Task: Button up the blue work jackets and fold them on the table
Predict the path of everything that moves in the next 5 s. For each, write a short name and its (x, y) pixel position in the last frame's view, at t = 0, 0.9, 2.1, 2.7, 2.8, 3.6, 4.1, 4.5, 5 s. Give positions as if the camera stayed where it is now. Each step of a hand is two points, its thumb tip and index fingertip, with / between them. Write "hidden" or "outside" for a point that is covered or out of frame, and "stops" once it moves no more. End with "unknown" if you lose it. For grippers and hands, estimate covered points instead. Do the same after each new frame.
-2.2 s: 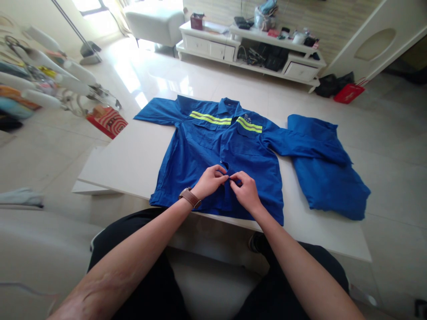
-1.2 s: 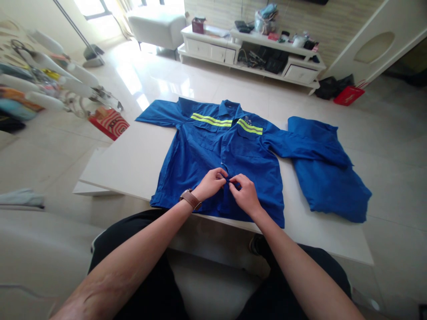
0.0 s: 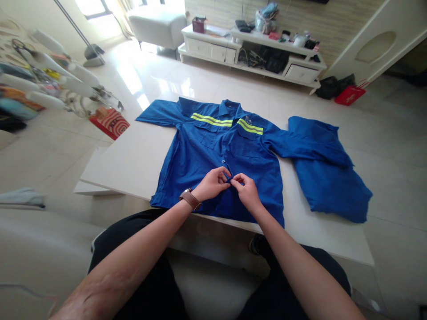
blue work jacket with yellow reflective stripes: (224, 157) (223, 158) (223, 166) (222, 173) stops
left hand: (231, 186)/(231, 179) (226, 185)/(228, 180) (211, 221)/(208, 216) (208, 199)/(211, 204) (210, 204)/(212, 205) (212, 194)/(216, 194) (211, 194)/(216, 195) (210, 192)/(213, 192) (212, 207)/(211, 195)
right hand: (232, 180)/(233, 184) (231, 180)/(232, 186) (239, 189)/(238, 185) (236, 207)/(231, 201) (236, 203)/(232, 202) (200, 274)/(209, 279) (232, 209)/(242, 215) (224, 197)/(218, 191) (221, 216)/(220, 186)

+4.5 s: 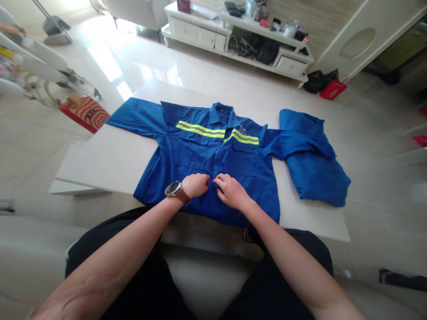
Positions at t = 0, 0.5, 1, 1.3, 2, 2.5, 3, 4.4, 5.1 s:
left hand: (205, 185)/(208, 185) (207, 200)/(206, 189) (207, 198)/(208, 189) (207, 197)/(208, 189) (208, 197)/(209, 189) stops
right hand: (219, 190)/(214, 184) (216, 208)/(215, 179) (216, 208)/(215, 179) unknown

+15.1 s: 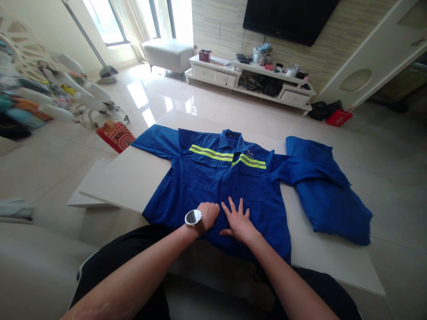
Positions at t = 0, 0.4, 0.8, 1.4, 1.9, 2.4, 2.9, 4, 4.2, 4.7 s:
left hand: (214, 218)/(216, 211) (214, 218)/(216, 212) (214, 219)/(216, 211) (211, 225)/(211, 213) (214, 217)/(214, 212) (220, 212)/(220, 210) (223, 208)/(226, 209) (221, 207)/(225, 207) stops

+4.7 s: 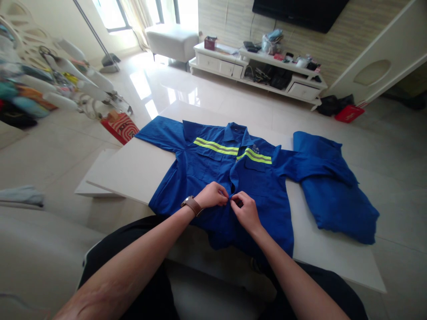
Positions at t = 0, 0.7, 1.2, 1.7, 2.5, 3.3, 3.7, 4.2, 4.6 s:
blue work jacket with yellow reflective stripes: (229, 183) (229, 182) (228, 182) (228, 182) (228, 182) (232, 181) (232, 180) (236, 178) (236, 179)
left hand: (227, 201)/(228, 200) (230, 199)/(229, 199) (227, 198)/(227, 192) (230, 203)/(228, 193) (230, 203)/(228, 190) (232, 199)/(226, 188) (232, 194)/(226, 188) (236, 195)/(227, 186) (237, 196)/(227, 187)

